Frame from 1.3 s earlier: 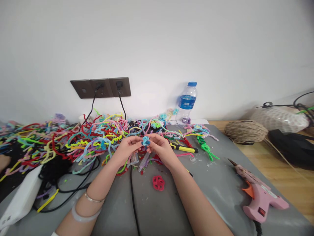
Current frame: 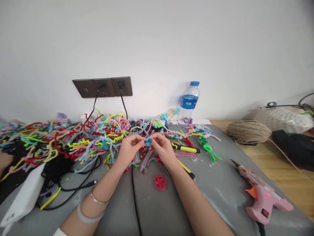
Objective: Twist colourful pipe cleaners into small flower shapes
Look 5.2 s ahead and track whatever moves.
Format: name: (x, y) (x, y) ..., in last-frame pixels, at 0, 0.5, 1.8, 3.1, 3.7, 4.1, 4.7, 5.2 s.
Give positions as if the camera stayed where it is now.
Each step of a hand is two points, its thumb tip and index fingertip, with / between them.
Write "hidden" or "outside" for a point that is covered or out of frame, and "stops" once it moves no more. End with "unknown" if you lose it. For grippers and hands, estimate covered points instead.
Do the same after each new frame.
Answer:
light blue pipe cleaner flower: (148, 142) (147, 139) (150, 142) (153, 146) (154, 145) (150, 139) stops
left hand: (147, 141)/(146, 142) (146, 139)/(144, 139) (150, 144)/(151, 140) (150, 151)/(152, 148) (151, 148)/(153, 146) (146, 139)/(146, 140) (149, 142)/(147, 144) (151, 141)/(148, 145)
right hand: (149, 139)/(149, 141) (152, 136)/(150, 139) (150, 137)/(150, 141) (152, 138)/(155, 137) (153, 135)/(155, 134) (153, 136)/(153, 139) stops

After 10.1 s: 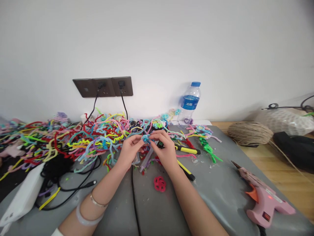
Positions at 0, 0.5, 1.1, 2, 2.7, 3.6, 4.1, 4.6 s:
left hand: (147, 139)/(146, 139) (147, 140)/(146, 142) (147, 141)/(148, 142) (143, 136)/(143, 139) (148, 140)/(150, 142) (148, 141)/(147, 143) (146, 145)/(150, 141) (146, 145)/(148, 144)

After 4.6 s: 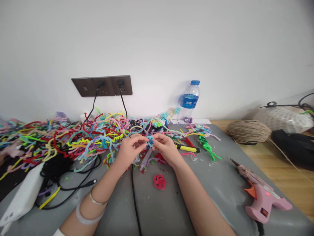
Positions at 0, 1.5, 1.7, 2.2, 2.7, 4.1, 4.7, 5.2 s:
left hand: (145, 144)/(148, 143) (147, 146)/(150, 143) (148, 145)/(151, 144) (146, 143)/(149, 141) (146, 144)/(150, 138) (145, 143)/(146, 141) (150, 142)/(142, 140) (148, 139)/(146, 139)
right hand: (150, 141)/(150, 139) (152, 137)/(151, 139) (152, 137)/(151, 139) (153, 135)/(149, 136) (153, 136)/(151, 136) (149, 139)/(150, 136) stops

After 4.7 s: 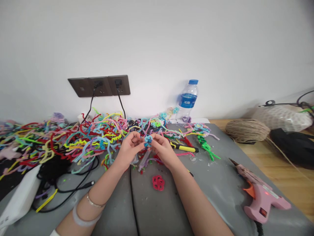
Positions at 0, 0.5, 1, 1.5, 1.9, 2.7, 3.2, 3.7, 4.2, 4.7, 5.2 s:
left hand: (148, 143)/(140, 141) (147, 140)/(144, 140) (147, 141)/(145, 142) (143, 137)/(144, 135) (144, 139)/(143, 136) (147, 140)/(144, 139) (147, 140)/(143, 139) (146, 139)/(142, 138) (147, 140)/(144, 137) (147, 140)/(144, 142) (147, 140)/(143, 144)
right hand: (147, 139)/(148, 142) (149, 138)/(147, 139) (156, 132)/(151, 139) (149, 139)/(149, 138) stops

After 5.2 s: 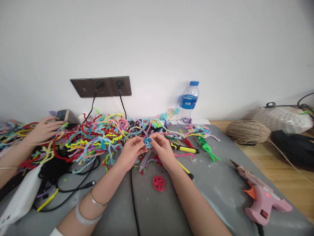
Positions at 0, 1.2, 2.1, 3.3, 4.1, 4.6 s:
light blue pipe cleaner flower: (148, 142) (144, 142) (145, 140) (145, 141) (159, 169) (158, 183)
left hand: (148, 141)/(144, 144) (146, 142)/(143, 140) (144, 141)/(143, 143) (144, 142)/(144, 143) (144, 139)/(149, 140) (154, 157)/(156, 160)
right hand: (149, 138)/(149, 141) (146, 141)/(145, 145) (153, 135)/(144, 139) (147, 139)/(146, 140) (160, 165)/(160, 164) (159, 179)/(160, 180)

